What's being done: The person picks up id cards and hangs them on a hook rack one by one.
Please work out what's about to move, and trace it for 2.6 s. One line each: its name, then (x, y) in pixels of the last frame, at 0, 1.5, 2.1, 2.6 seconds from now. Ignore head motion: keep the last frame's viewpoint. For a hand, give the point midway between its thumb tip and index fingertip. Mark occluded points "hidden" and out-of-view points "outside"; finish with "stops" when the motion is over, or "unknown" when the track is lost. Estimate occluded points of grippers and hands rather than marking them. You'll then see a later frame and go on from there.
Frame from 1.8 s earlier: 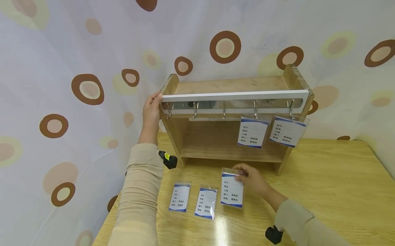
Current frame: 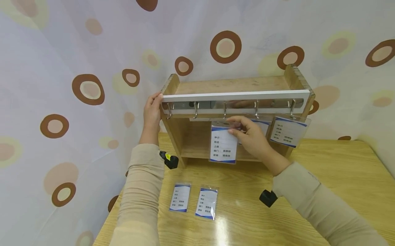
blue and white ID card in clear sleeve: (223, 143) (225, 138) (226, 133) (225, 131)

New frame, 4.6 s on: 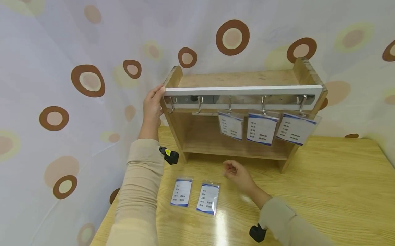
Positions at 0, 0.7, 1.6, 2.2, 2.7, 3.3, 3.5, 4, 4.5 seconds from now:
blue and white ID card in clear sleeve: (209, 198) (209, 198) (208, 199) (208, 204) (209, 204) (211, 196) (212, 193) (212, 182) (209, 169)
right hand: (226, 167) (222, 181) (217, 189) (217, 192) (218, 194) (220, 182) (220, 179) (220, 167) (217, 152)

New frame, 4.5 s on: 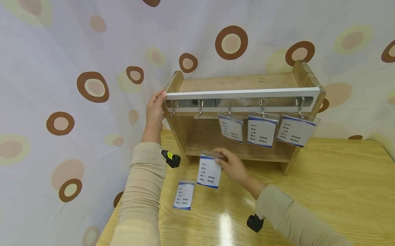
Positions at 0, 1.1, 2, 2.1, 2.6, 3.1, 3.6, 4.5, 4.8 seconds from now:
blue and white ID card in clear sleeve: (210, 171) (205, 146) (202, 136) (202, 136) (200, 136) (201, 132) (200, 127) (203, 127) (203, 127)
right hand: (218, 155) (212, 129) (205, 117) (205, 117) (204, 117) (204, 117) (206, 116) (226, 108) (255, 102)

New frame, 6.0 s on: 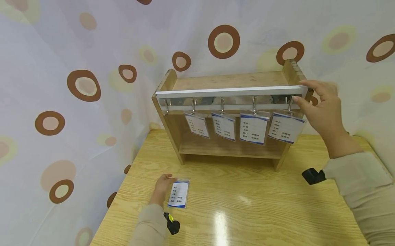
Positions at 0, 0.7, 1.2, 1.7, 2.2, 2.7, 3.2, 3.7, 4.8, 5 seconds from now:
blue and white ID card in clear sleeve: (179, 194) (180, 193) (180, 193) (181, 193) (183, 196) (182, 200) (182, 191) (183, 180) (176, 154) (174, 151)
left hand: (180, 174) (180, 181) (182, 185) (183, 186) (183, 186) (183, 186) (181, 176) (181, 166) (173, 139) (171, 135)

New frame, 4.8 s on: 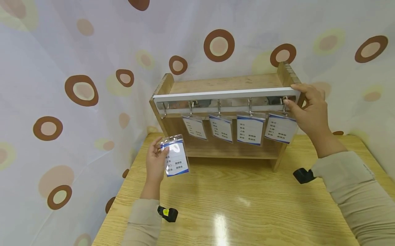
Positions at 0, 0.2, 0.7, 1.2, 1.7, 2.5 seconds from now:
blue and white ID card in clear sleeve: (175, 156) (172, 152) (170, 144) (169, 137) (168, 136) (167, 131)
left hand: (171, 142) (169, 138) (167, 128) (166, 121) (166, 119) (167, 117)

